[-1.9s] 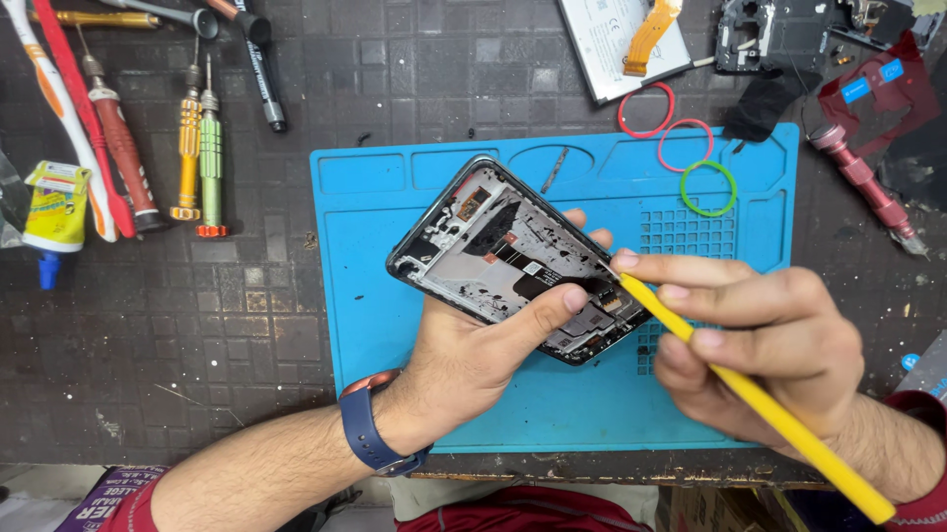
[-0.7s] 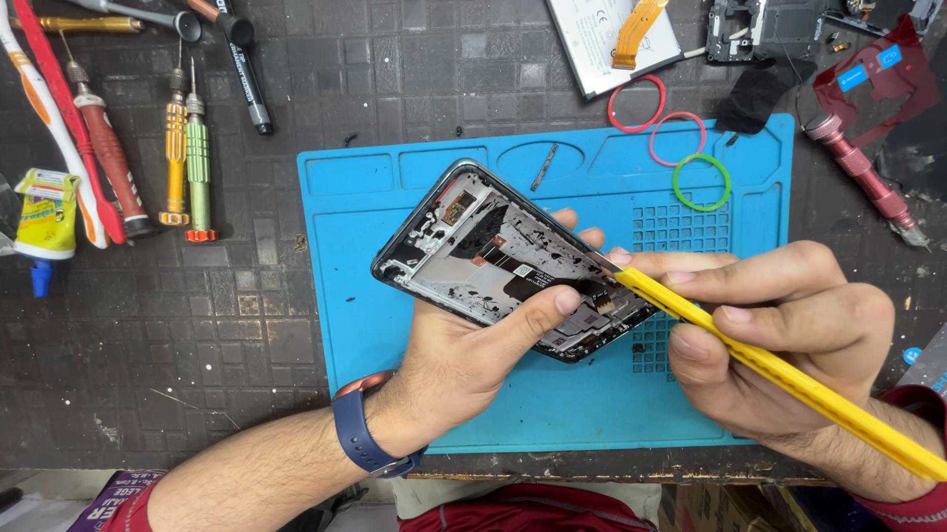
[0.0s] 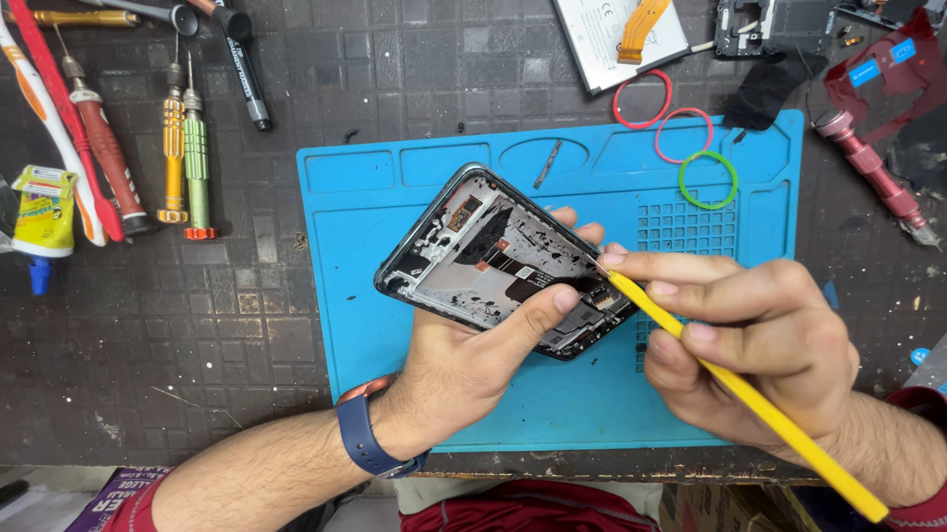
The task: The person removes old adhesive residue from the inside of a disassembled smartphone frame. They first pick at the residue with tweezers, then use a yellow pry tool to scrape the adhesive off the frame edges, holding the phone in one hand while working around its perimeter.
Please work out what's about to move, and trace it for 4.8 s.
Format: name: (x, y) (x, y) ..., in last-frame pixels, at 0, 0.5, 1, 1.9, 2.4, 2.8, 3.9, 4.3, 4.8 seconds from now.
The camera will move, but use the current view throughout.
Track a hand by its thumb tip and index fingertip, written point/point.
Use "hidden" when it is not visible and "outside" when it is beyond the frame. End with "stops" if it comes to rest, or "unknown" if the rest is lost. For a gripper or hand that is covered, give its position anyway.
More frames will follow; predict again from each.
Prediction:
disassembled smartphone frame: (507, 262) (502, 269) (501, 265) (513, 262) (515, 257) (512, 256) (512, 243) (494, 234) (488, 231)
yellow utility knife: (743, 392) (667, 415) (731, 403) (741, 407) (772, 381) (664, 423) (765, 416) (791, 361) (777, 378)
left hand: (565, 297)/(559, 219) (563, 304)/(558, 228) (562, 299)/(554, 223) (562, 293)/(562, 216) (565, 288)/(565, 212) (566, 290)/(561, 211) (564, 276)/(566, 200) (540, 265)/(533, 183) (536, 260)/(528, 185)
right hand: (650, 332)/(690, 328) (612, 357)/(654, 365) (645, 346)/(687, 341) (650, 328)/(704, 340) (658, 326)/(730, 308) (617, 356)/(656, 363) (686, 354)/(727, 329) (707, 331)/(751, 293) (685, 349)/(717, 319)

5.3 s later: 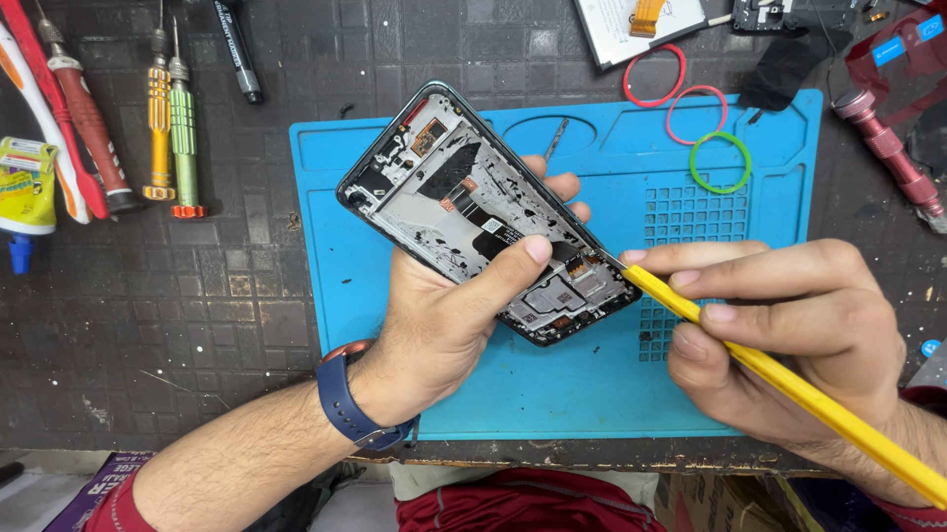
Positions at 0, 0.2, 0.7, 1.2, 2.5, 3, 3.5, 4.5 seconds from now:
yellow utility knife: (781, 380) (777, 385) (767, 399) (769, 364) (659, 405) (746, 376) (790, 330) (790, 316)
left hand: (539, 245)/(532, 168) (540, 244)/(534, 167) (532, 237)/(518, 154) (531, 230)/(524, 146) (527, 232)/(519, 151) (529, 232)/(521, 150) (537, 238)/(539, 165) (548, 247)/(559, 174)
right hand: (676, 328)/(716, 306) (668, 317)/(720, 305) (666, 329)/(716, 321) (662, 309)/(714, 296) (607, 340)/(634, 344) (646, 314)/(700, 303) (699, 304)/(755, 271) (704, 296)/(766, 252)

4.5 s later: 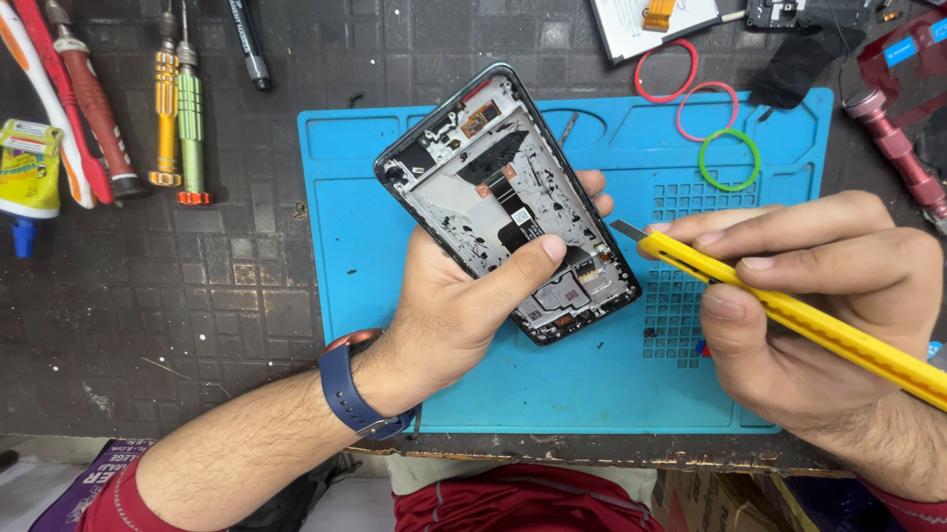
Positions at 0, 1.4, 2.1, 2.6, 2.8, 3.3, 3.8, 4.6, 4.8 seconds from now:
disassembled smartphone frame: (507, 204) (491, 196) (320, 127) (372, 143) (435, 166) (497, 210) (484, 206) stops
yellow utility knife: (796, 315) (806, 270) (831, 217) (831, 225) (827, 228) (801, 304) (784, 284) (768, 330) (762, 354)
left hand: (554, 242)/(567, 169) (529, 223)/(530, 127) (357, 160)/(333, 26) (394, 175)/(390, 44) (444, 209)/(468, 93) (520, 231)/(538, 129) (504, 234)/(527, 122) (516, 234)/(536, 124) (513, 236)/(531, 126)
right hand: (711, 293)/(774, 251) (736, 264)/(778, 221) (806, 225)/(853, 183) (799, 232)/(850, 194) (810, 241)/(857, 202) (724, 283)/(780, 241) (703, 295)/(758, 238) (688, 311)/(712, 275) (676, 334)/(701, 301)

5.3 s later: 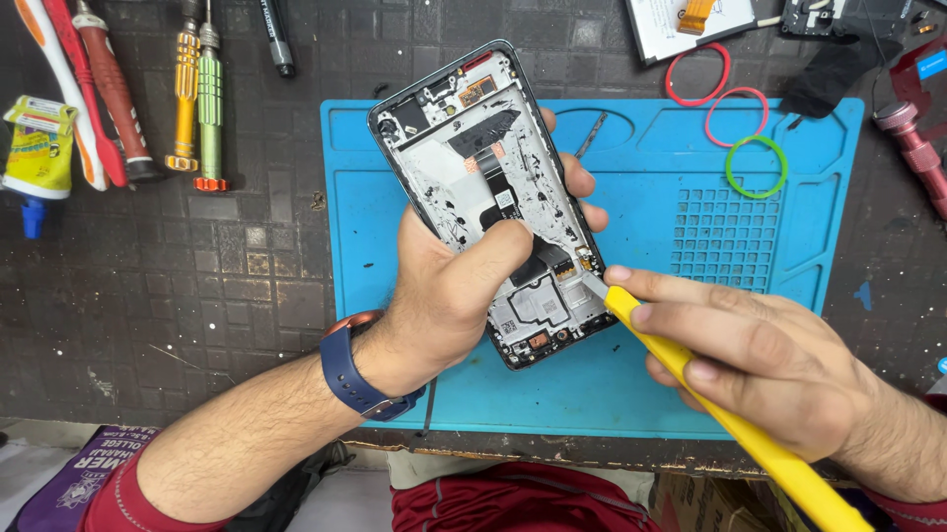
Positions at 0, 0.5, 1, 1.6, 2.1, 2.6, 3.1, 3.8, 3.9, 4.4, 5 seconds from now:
disassembled smartphone frame: (497, 204) (491, 204) (493, 202) (479, 193) (480, 192) (484, 196) (490, 193) (489, 189) (487, 189) (500, 194) (504, 197)
yellow utility knife: (718, 402) (673, 409) (736, 379) (631, 363) (642, 359) (641, 347) (713, 369) (680, 369) (668, 365) (666, 365) (666, 379)
left hand: (514, 232)/(543, 123) (509, 227)/(535, 121) (515, 227)/(532, 131) (499, 212)/(512, 107) (503, 208)/(515, 98) (505, 213)/(518, 103) (509, 217)/(522, 108) (511, 213)/(524, 103) (511, 213)/(523, 103) (520, 221)/(540, 126) (526, 226)/(547, 132)
right hand: (678, 367)/(684, 359) (642, 354)/(700, 380) (656, 342)/(697, 329) (608, 355)/(653, 374) (621, 331)/(662, 367) (618, 331)/(663, 365) (661, 354)/(698, 342) (640, 338)/(675, 352) (641, 335)/(674, 360) (617, 317)/(638, 305) (638, 317)/(651, 320)

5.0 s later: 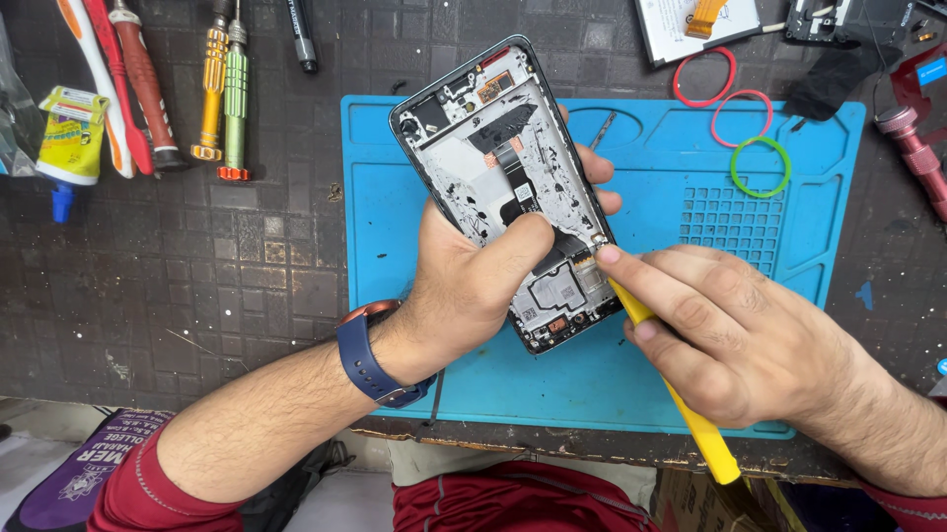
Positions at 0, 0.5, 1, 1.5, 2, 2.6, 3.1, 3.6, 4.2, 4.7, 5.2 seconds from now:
disassembled smartphone frame: (513, 194) (513, 192) (509, 187) (510, 190) (515, 177) (558, 227) (550, 223) stops
yellow utility knife: (669, 375) (734, 361) (755, 360) (781, 365) (833, 363) (817, 317) (788, 364) (776, 356) (713, 379) (706, 388) (734, 379)
left hand: (534, 223)/(556, 131) (539, 220)/(559, 134) (533, 224)/(551, 122) (536, 225)/(556, 125) (548, 220)/(547, 154) (580, 261)/(609, 181) (576, 257)/(606, 186) (579, 255)/(606, 181) (577, 256)/(605, 181) (575, 260)/(603, 195) (576, 260)/(601, 189)
right hand: (642, 315)/(655, 317) (664, 310)/(703, 285) (670, 307)/(724, 280) (686, 312)/(727, 282) (741, 331)/(816, 281) (751, 304)/(782, 246) (700, 328)/(712, 280) (692, 316)/(714, 277) (652, 317)/(689, 298) (648, 324)/(668, 306) (667, 328)/(709, 302)

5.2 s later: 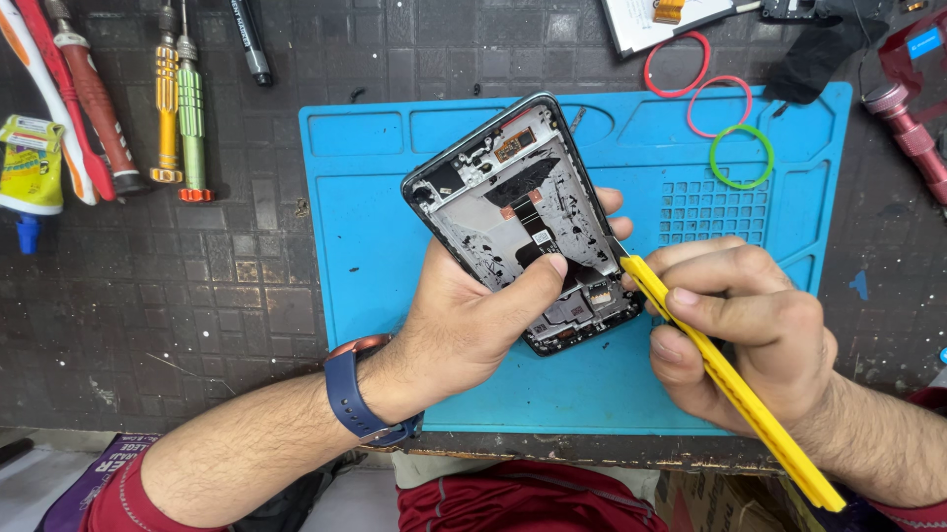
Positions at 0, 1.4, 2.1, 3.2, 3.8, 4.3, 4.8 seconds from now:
yellow utility knife: (725, 378) (724, 380) (724, 364) (743, 387) (722, 365) (718, 368) (719, 374)
right hand: (655, 327)/(696, 299) (652, 323)/(691, 299) (646, 306)/(678, 262) (671, 323)/(702, 287) (651, 313)/(691, 276) (649, 306)/(681, 281) (654, 304)/(680, 291)

